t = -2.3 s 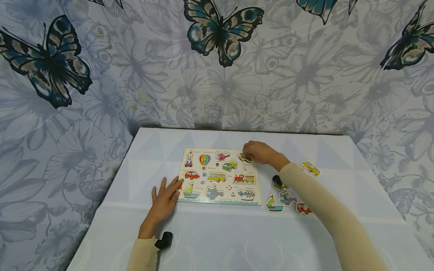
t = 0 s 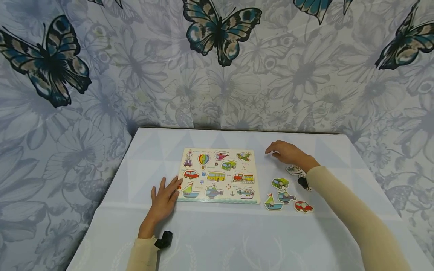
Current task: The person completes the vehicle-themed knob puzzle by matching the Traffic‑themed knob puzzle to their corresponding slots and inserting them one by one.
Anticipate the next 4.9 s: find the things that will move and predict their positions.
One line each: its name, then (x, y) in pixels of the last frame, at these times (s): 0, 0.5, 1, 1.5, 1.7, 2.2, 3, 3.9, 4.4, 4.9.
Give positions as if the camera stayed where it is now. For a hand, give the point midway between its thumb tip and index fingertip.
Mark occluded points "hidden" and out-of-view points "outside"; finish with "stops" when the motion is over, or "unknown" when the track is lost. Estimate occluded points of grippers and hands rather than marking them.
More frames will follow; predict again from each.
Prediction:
yellow bus puzzle piece: (309, 167) (309, 167) (309, 167) (309, 167) (309, 167) (307, 166) (308, 166) (293, 157) (280, 155) (269, 158)
right hand: (270, 156) (279, 161) (293, 163) (304, 164) (307, 166) (309, 170) (309, 169) (295, 160) (281, 158) (270, 161)

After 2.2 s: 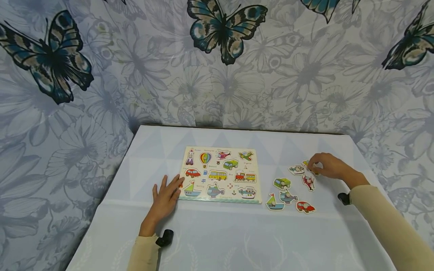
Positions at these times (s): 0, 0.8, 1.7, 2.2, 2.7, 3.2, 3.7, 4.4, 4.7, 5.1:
yellow bus puzzle piece: (311, 167) (311, 167) (296, 158) (283, 155) (272, 158) (256, 160) (245, 164) (230, 169) (224, 173) (218, 175)
right hand: (312, 171) (312, 169) (298, 160) (284, 158) (272, 161) (257, 162) (245, 166) (230, 172) (225, 175) (218, 178)

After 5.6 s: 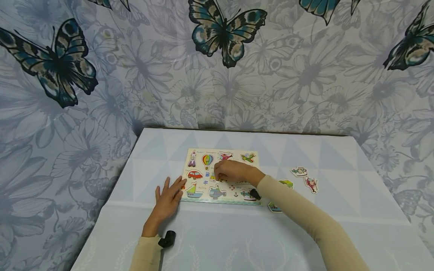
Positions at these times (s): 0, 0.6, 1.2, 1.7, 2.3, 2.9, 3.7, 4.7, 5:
white ship puzzle piece: (299, 172) (299, 172) (299, 172) (299, 172) hidden hidden (300, 171) (294, 170) (289, 169)
right hand: (217, 181) (216, 180) (224, 173) (240, 171) (265, 171) (283, 171) (297, 175) (294, 172) (289, 172)

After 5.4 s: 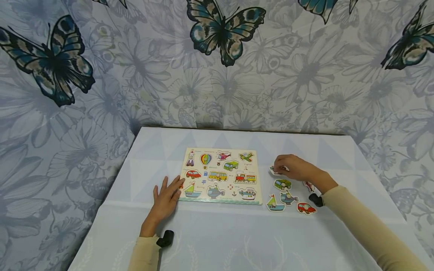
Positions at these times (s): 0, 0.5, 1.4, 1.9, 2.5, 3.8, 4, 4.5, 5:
white ship puzzle piece: (277, 171) (263, 176) (247, 193) stops
right hand: (276, 175) (263, 181) (246, 198) (245, 201) (246, 195) (290, 177) (296, 178) (308, 181) (310, 184)

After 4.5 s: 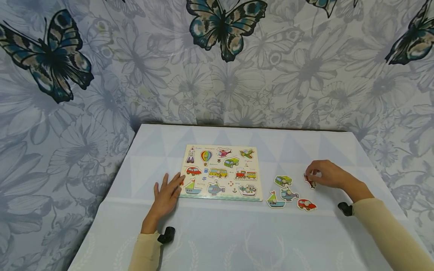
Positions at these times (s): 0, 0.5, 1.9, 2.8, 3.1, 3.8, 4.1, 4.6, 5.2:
pink helicopter puzzle piece: (310, 180) (310, 180) (291, 171) (263, 160) (252, 156) (233, 152) (226, 153) (222, 153) (222, 152)
right hand: (309, 178) (310, 181) (292, 174) (263, 161) (254, 158) (234, 154) (228, 155) (222, 156) (221, 156)

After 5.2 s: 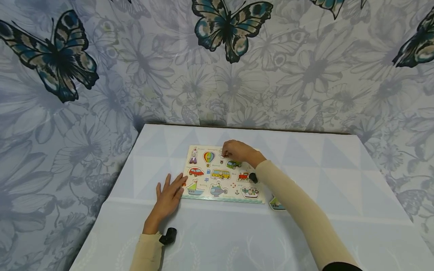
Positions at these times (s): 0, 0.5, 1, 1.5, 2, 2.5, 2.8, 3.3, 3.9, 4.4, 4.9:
green van puzzle piece: (285, 185) (285, 185) (285, 185) (285, 185) (286, 183) (286, 183) (286, 183) (285, 183) (275, 170) (260, 162) (243, 163)
right hand: (224, 157) (234, 153) (257, 159) (274, 173) (285, 185) (288, 189) (288, 190) (288, 190) (275, 176) (258, 168) (242, 166)

